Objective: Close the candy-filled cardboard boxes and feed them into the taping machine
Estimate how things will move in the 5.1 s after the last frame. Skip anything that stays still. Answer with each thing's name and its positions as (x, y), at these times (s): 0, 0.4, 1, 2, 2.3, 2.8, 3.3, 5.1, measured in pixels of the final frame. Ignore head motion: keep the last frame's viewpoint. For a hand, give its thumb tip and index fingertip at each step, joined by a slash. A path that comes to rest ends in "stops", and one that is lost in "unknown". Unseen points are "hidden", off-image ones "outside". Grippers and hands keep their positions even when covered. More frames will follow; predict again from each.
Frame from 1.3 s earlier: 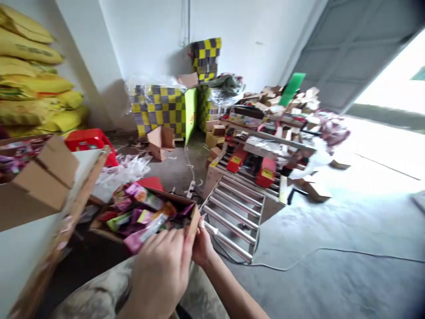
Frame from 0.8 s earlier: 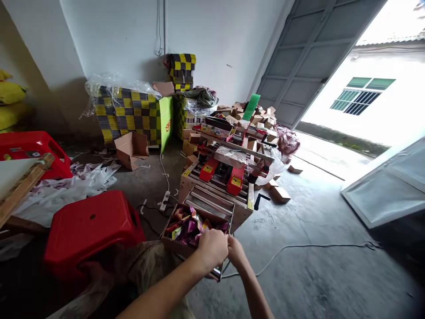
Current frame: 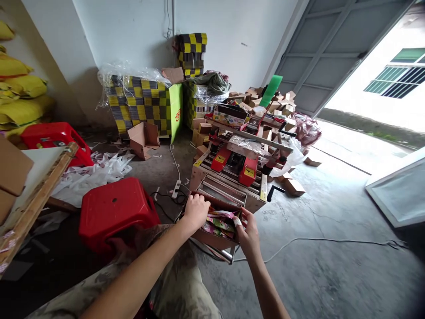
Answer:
candy-filled cardboard box: (216, 224) (212, 223) stops
left hand: (207, 206)/(206, 207) (206, 213)/(205, 211) (191, 198)/(185, 196) (192, 201)/(186, 204) (192, 203)/(187, 201) (194, 199)/(189, 198) (196, 199)/(188, 198) unknown
right hand: (237, 216)/(241, 208) (226, 216)/(234, 222) (227, 216)/(234, 221) (227, 215)/(234, 222) (223, 218)/(230, 221) (221, 220)/(224, 220) (221, 223)/(223, 220) (222, 224)/(222, 221)

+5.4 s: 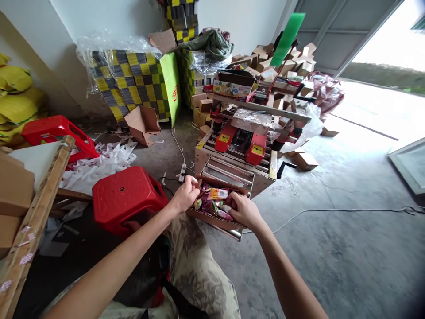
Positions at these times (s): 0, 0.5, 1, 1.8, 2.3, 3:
left hand: (197, 190)/(197, 185) (209, 196)/(209, 197) (211, 195)/(208, 197) (213, 197)/(215, 195) (203, 191)/(209, 181) (195, 166)/(195, 160)
right hand: (229, 208)/(230, 205) (228, 210)/(230, 203) (225, 205)/(228, 207) (228, 196)/(226, 177) (224, 202)/(226, 183) (217, 217)/(222, 193)

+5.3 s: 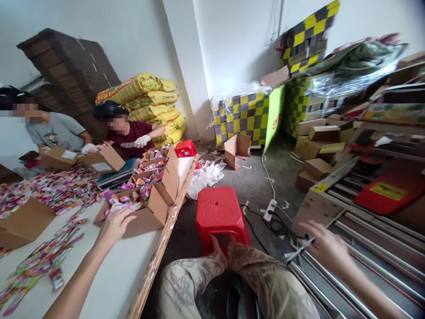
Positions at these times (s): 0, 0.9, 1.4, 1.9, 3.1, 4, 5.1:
candy-filled cardboard box: (135, 214) outside outside outside outside outside hidden
candy-filled cardboard box: (158, 175) hidden hidden hidden hidden hidden (149, 199)
left hand: (133, 214)/(132, 216) outside (408, 315)/(387, 274) outside outside outside/(386, 275) (156, 202)/(139, 192)

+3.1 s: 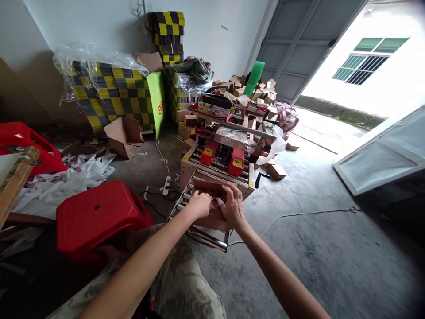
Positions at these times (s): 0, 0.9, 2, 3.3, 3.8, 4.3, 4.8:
candy-filled cardboard box: hidden hidden outside (206, 208) (213, 211) (213, 215) (210, 211)
left hand: (214, 205)/(212, 201) (211, 210)/(201, 196) unknown
right hand: (221, 198)/(222, 187) (215, 204)/(216, 191) (194, 228)/(187, 218) (220, 216)/(215, 216) (239, 205)/(240, 208) (220, 214)/(216, 203) (224, 207)/(219, 200)

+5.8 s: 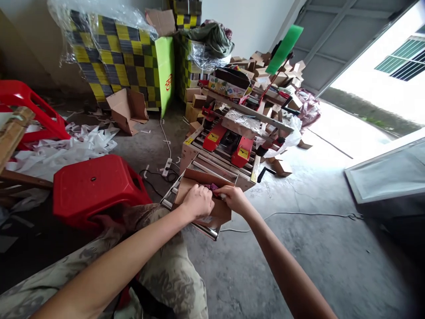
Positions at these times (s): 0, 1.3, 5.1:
candy-filled cardboard box: (205, 198) (197, 205) hidden
left hand: (212, 199)/(209, 196) (201, 217)/(209, 204) (204, 226)/(207, 223)
right hand: (224, 195)/(212, 193) (206, 210)/(207, 193) (234, 209)/(232, 208)

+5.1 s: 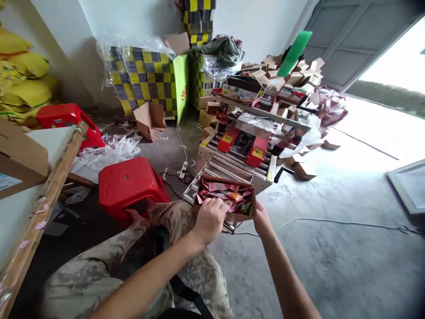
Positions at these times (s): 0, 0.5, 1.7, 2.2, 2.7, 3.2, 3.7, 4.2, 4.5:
candy-filled cardboard box: (226, 198) (222, 199) (224, 195) (219, 193) (224, 197) (228, 189) stops
left hand: (223, 212)/(226, 210) (210, 210)/(211, 200) (225, 208)/(224, 195) (228, 209)/(222, 196) (214, 213)/(219, 181) (223, 199)/(215, 182) (214, 208)/(217, 187) (232, 185)/(223, 174) (228, 180)/(222, 176)
right hand: (251, 200)/(248, 201) (236, 205)/(242, 203) (233, 198)/(238, 183) (228, 193)/(226, 175) (222, 208)/(225, 187) (219, 203)/(220, 186) (216, 208)/(223, 187) stops

